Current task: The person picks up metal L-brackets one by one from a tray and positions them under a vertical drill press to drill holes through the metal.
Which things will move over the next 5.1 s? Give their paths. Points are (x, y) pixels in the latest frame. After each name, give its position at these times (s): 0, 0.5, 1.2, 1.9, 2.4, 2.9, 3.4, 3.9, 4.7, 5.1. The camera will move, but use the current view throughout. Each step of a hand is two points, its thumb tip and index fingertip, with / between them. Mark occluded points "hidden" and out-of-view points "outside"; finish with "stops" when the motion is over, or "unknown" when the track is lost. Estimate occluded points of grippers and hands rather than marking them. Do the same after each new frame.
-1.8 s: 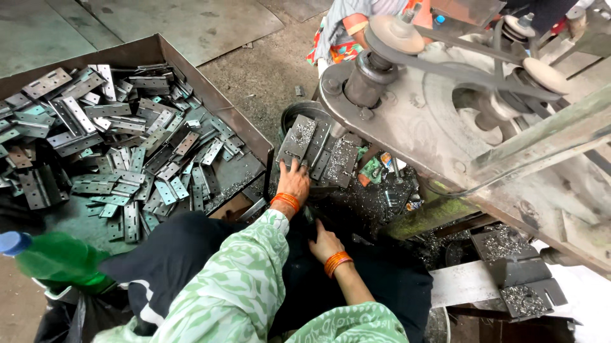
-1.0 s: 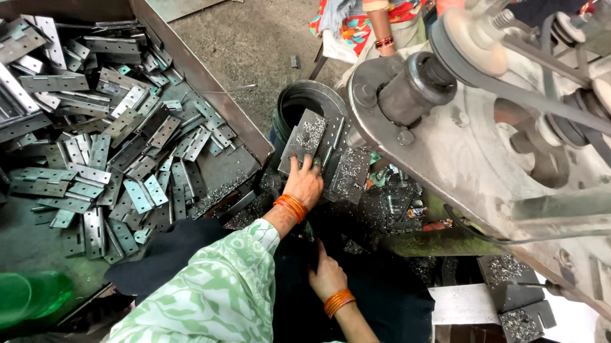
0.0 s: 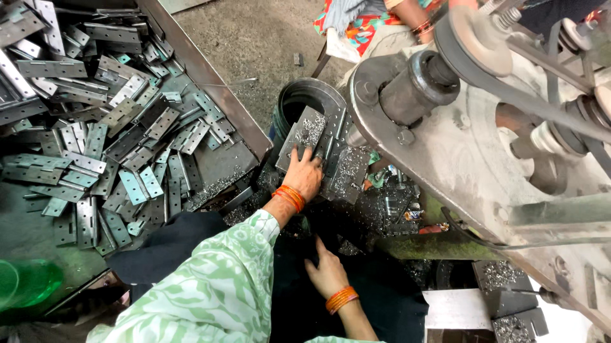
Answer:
steel hinge with holes: (327, 153) (326, 157) (327, 152) (328, 148) (329, 151) (329, 153) (331, 143) (332, 141) (336, 140) (329, 145)
left hand: (316, 176)/(315, 170) (304, 163)/(314, 143) (313, 172)/(313, 163) (316, 172)/(315, 163) (316, 175)/(316, 165) (318, 171)/(316, 164) (317, 170)/(316, 162) (319, 168)/(317, 160) (324, 162)/(324, 152) (317, 170)/(316, 165)
right hand: (306, 261)/(317, 231) (301, 265)/(312, 232) (300, 263)/(311, 234) (300, 262)/(311, 234) (300, 263)/(313, 234) (311, 256)/(321, 229) (303, 260)/(314, 231) (300, 266)/(311, 238) (298, 269)/(310, 243) (308, 258)/(318, 231)

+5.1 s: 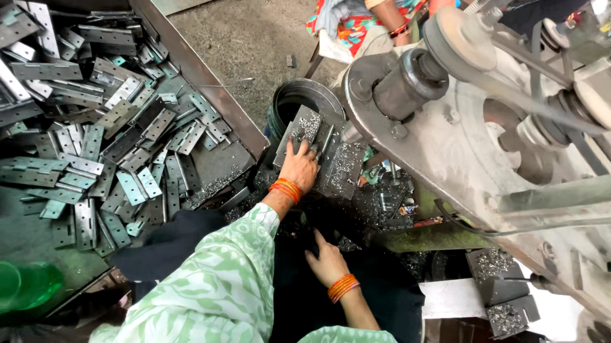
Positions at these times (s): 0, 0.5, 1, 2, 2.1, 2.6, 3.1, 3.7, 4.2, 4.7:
steel hinge with holes: (326, 143) (314, 172) (316, 173) (317, 172) (313, 174) (335, 176) (321, 167) (319, 155) (324, 147) (324, 146)
metal lever with black grip: (308, 232) (309, 232) (309, 231) (309, 229) (308, 228) (306, 227) (303, 235) (300, 244) (304, 236) (305, 236)
left hand: (314, 167)/(313, 162) (308, 199)/(311, 184) (314, 197)/(324, 182) (306, 191)/(307, 183) (306, 188)/(309, 178) (312, 167)/(316, 158) (305, 186)/(307, 173) (308, 180)/(308, 171) (313, 169)/(311, 163) (313, 165)/(312, 160)
right hand: (307, 253)/(316, 227) (306, 251)/(315, 223) (305, 250)/(315, 222) (304, 251)/(315, 222) (305, 248)/(316, 222) (344, 191)/(356, 175) (320, 199)/(323, 181) (294, 266)/(310, 238) (300, 260)/(311, 233) (304, 258)/(314, 231)

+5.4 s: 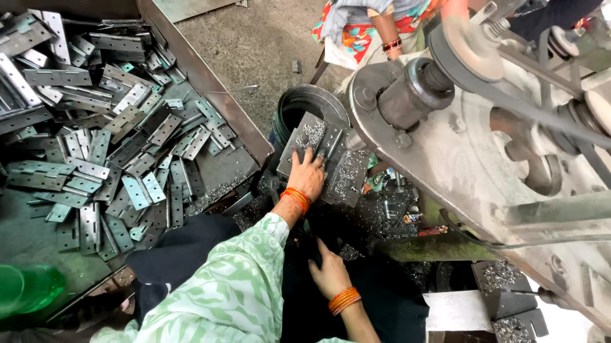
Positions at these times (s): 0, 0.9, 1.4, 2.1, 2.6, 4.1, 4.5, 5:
steel hinge with holes: (144, 190) (131, 187) (146, 184) (325, 174) (325, 173) (320, 160) stops
left hand: (319, 175)/(321, 163) (179, 193)/(177, 179) (161, 190)/(162, 184) (318, 194)/(322, 187) (318, 205)/(318, 198) (318, 188)/(316, 181) (319, 191)/(315, 185) (315, 185)/(314, 178)

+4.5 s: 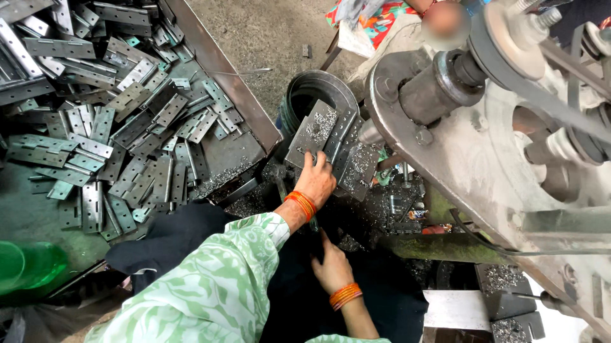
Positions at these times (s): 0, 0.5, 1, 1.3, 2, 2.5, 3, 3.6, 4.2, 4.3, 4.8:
steel hinge with holes: (333, 152) (336, 152) (338, 150) (338, 145) (340, 144) (346, 140) (351, 135) (347, 138) (344, 145) (339, 155) (325, 175)
metal lever with black grip: (316, 233) (315, 232) (311, 238) (310, 237) (308, 250) (318, 234) (311, 243) (320, 232) (320, 233) (319, 234) (314, 231)
left hand: (327, 185)/(323, 178) (323, 178)/(322, 171) (325, 172)/(323, 166) (326, 171)/(324, 165) (328, 165)/(327, 160) (331, 169)/(330, 163) (337, 159)/(336, 149) (324, 174)/(324, 166) (333, 172)/(328, 167) (326, 183)/(322, 178) (311, 200)/(312, 189)
right hand: (311, 257)/(322, 228) (311, 256)/(324, 229) (308, 260)/(320, 232) (305, 261)/(317, 234) (303, 269)/(315, 242) (317, 257)/(327, 231) (307, 266)/(321, 237) (317, 254)/(327, 226) (318, 255)/(329, 228) (317, 255)/(328, 227) (312, 253)/(323, 228)

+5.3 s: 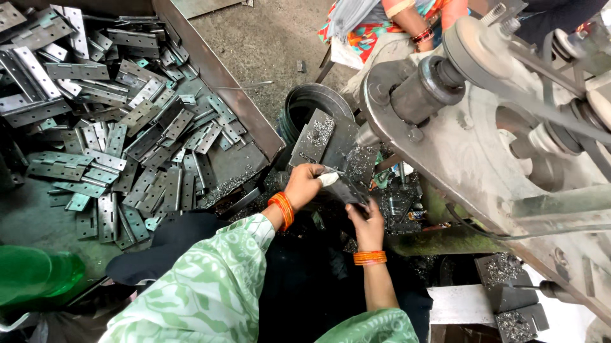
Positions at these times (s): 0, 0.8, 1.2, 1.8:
steel hinge with holes: (346, 190) (330, 167) (329, 162) (332, 153)
metal lever with black grip: (317, 229) (317, 229) (308, 247) (305, 245)
left hand: (330, 179)/(331, 173) (319, 188)/(319, 179) (319, 183)/(319, 175) (323, 174)/(322, 169)
right hand: (349, 206)/(359, 193) (328, 243)/(337, 218) (303, 269)/(318, 241) (303, 270)/(316, 243)

